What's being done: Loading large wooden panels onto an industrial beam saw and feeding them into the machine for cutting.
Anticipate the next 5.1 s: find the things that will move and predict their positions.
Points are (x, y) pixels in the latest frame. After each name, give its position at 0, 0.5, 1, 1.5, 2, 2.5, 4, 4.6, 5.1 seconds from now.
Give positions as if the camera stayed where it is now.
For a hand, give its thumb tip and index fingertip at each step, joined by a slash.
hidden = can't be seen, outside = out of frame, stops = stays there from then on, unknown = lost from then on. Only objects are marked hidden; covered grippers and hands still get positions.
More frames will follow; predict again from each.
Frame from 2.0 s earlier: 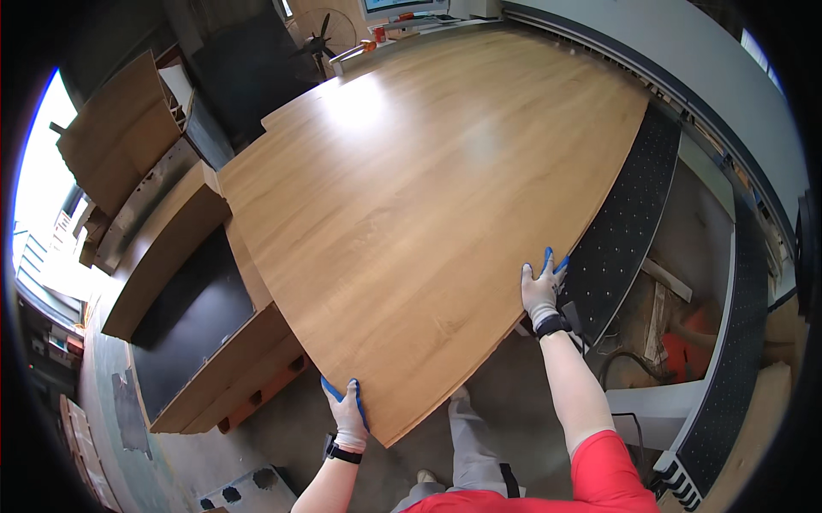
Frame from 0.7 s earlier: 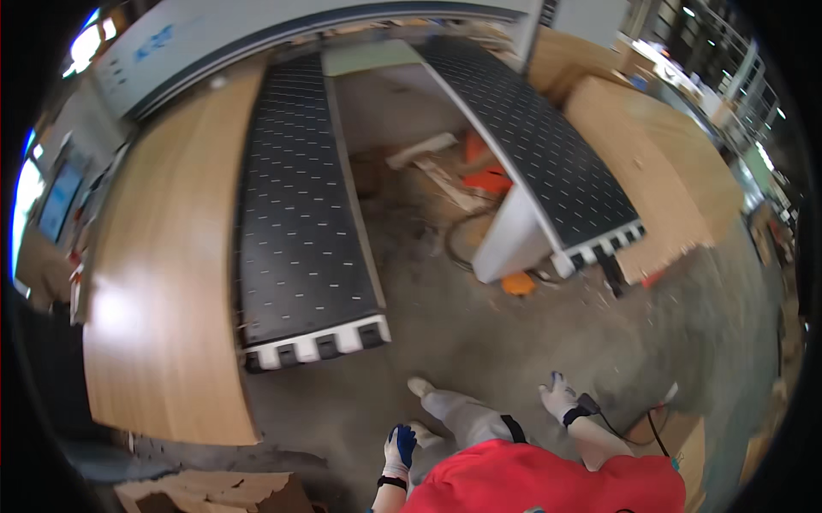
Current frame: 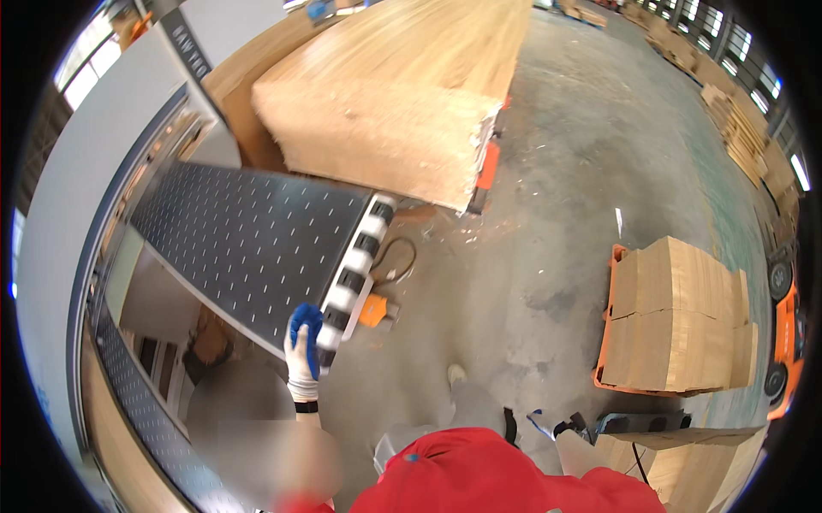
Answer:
large oak-grain wooden panel: (411, 38) (411, 38) (453, 20) (434, 20) (437, 25) (380, 41) (238, 457) (376, 335) (436, 217)
left hand: (306, 326)/(308, 308) (433, 152)/(436, 135) (506, 109)/(517, 99) (491, 100)/(489, 98) (427, 111)/(433, 114) (417, 117)/(424, 121) outside (286, 498)/(269, 488) (308, 493)/(286, 490)
right hand: (530, 414)/(534, 417) (532, 326)/(536, 334) (511, 262)/(517, 272) (480, 154)/(474, 160) (447, 102)/(441, 109) (449, 139)/(448, 151) outside/(456, 489) outside (680, 370)/(679, 362)

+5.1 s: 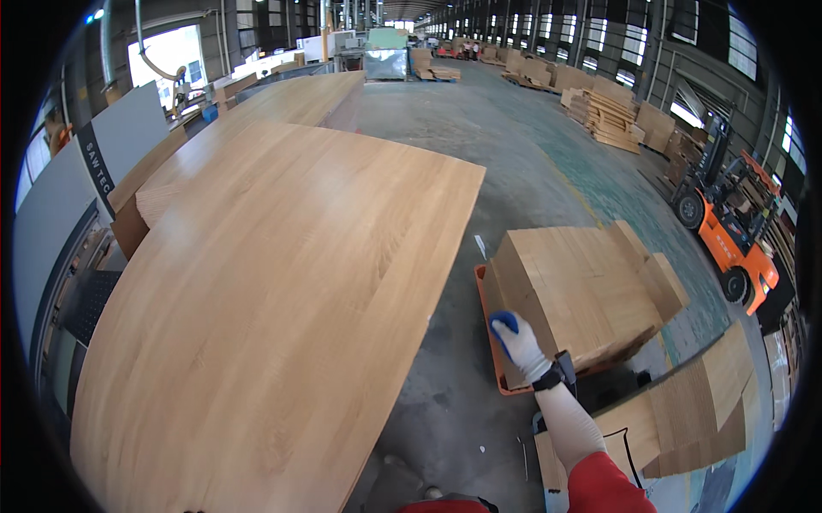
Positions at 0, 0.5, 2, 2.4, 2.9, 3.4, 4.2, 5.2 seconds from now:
large oak-grain wooden panel: (267, 289) (252, 239) outside (136, 507) hidden hidden hidden hidden
left hand: outside outside (429, 508)/(423, 506) outside/(304, 512) outside unknown
right hand: (495, 326)/(494, 321) (440, 175)/(450, 164) outside (195, 371)/(188, 356) (196, 300)/(207, 302) outside unknown

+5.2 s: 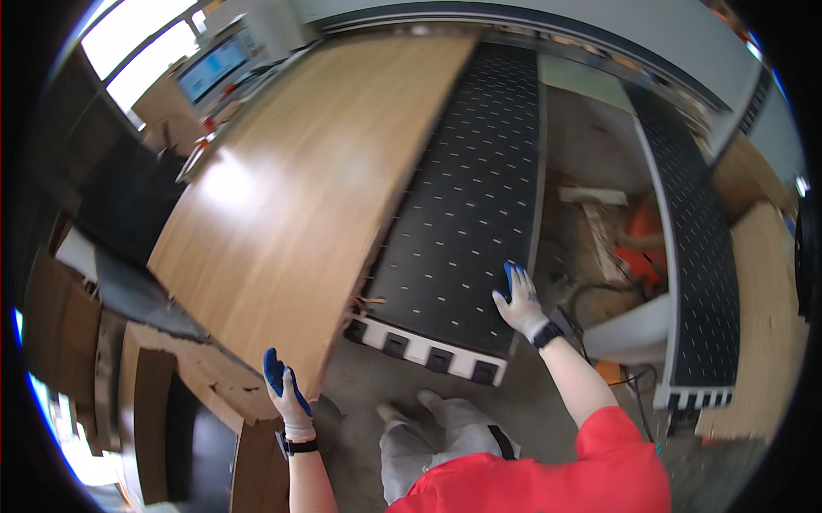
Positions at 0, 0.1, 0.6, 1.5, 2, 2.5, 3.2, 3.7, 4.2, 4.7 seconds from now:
large oak-grain wooden panel: (781, 301) (781, 301) (781, 301) (781, 301) hidden hidden hidden (791, 330) (756, 336) (682, 335)
left hand: (293, 369)/(275, 351) (348, 388)/(335, 366) (612, 440)/(618, 419) unknown
right hand: (501, 296)/(516, 268) (567, 368)/(585, 345) (618, 487)/(625, 475) (667, 508)/outside (689, 487)/(679, 494) (762, 423)/(760, 416) unknown

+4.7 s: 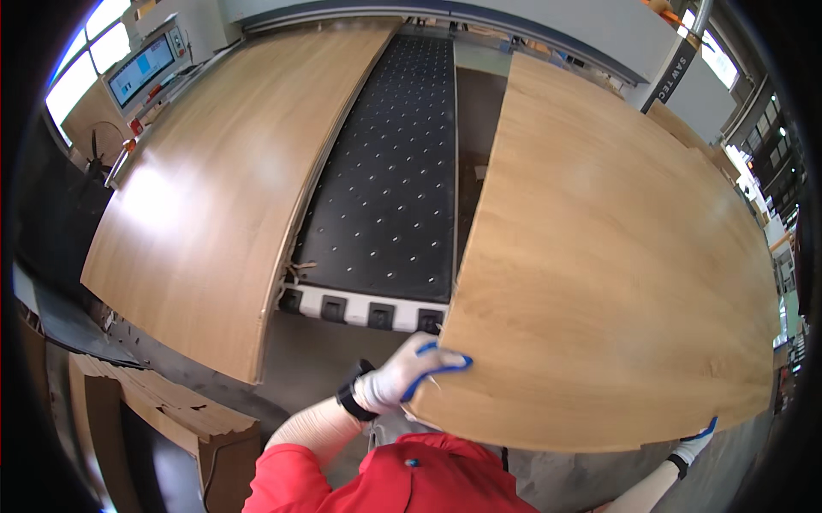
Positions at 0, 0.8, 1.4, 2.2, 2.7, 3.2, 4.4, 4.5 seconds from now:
large oak-grain wooden panel: (629, 244) (688, 332) (719, 352) (738, 381) (713, 399) (666, 363) (731, 448) (727, 474)
left hand: (461, 394)/(474, 358) (479, 268)/(482, 251) (607, 340)/(605, 314) (629, 487)/(619, 479) (533, 436)/(535, 412) outside/(504, 502) outside outside
right hand: (716, 418)/(708, 404) (465, 441)/(460, 426) outside unknown

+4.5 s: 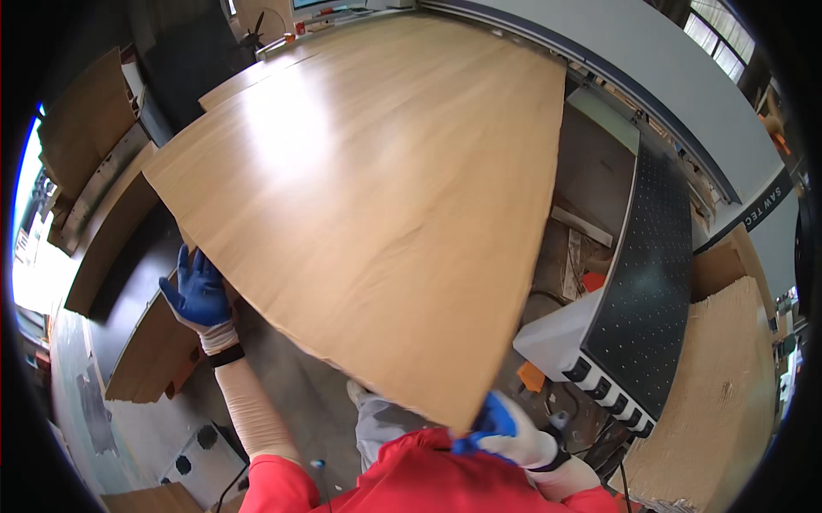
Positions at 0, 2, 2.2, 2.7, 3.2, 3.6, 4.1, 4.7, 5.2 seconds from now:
large oak-grain wooden panel: (385, 167) (366, 11) stops
large oak-grain wooden panel: (760, 385) (760, 385) (760, 385) (760, 385) hidden hidden hidden hidden (727, 462)
left hand: (164, 280)/(186, 244) (360, 316)/(371, 315) (485, 311)/(494, 308) outside outside (697, 508)/(698, 506) (716, 452)/(715, 453) (662, 484)/(667, 482) (607, 442)/(607, 444)
right hand: (470, 437)/(457, 407) (408, 459)/(413, 467) outside outside outside (650, 501)/(643, 496) (717, 469)/(714, 463) (671, 510)/(669, 501) outside

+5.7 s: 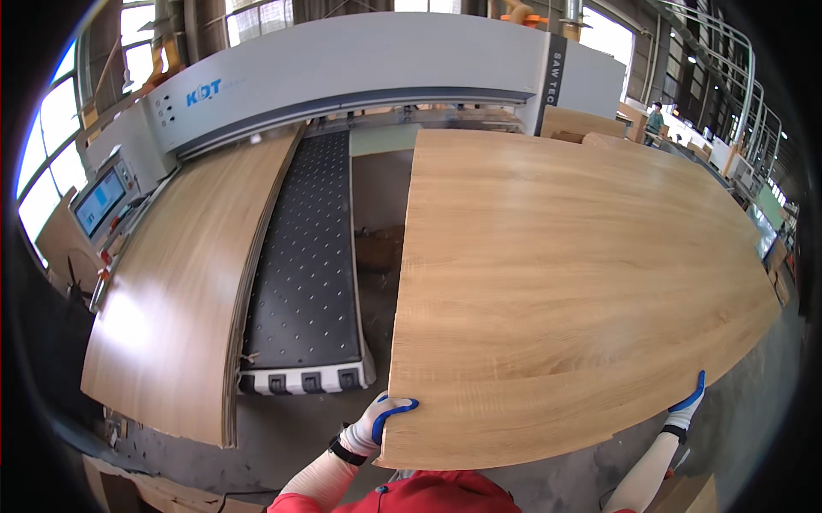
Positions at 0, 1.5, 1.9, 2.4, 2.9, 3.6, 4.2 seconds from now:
large oak-grain wooden panel: (591, 263) (632, 387) (658, 343) (699, 337) (696, 330) (610, 369) (432, 336)
left hand: (412, 402)/(427, 389) (399, 426)/(402, 405) (450, 417)/(433, 400) (439, 411)/(418, 404) outside (361, 461)/(368, 444) outside
right hand: (705, 371)/(696, 360) outside outside (751, 409)/(757, 406) (767, 357)/(766, 366) (733, 409)/(727, 409) outside

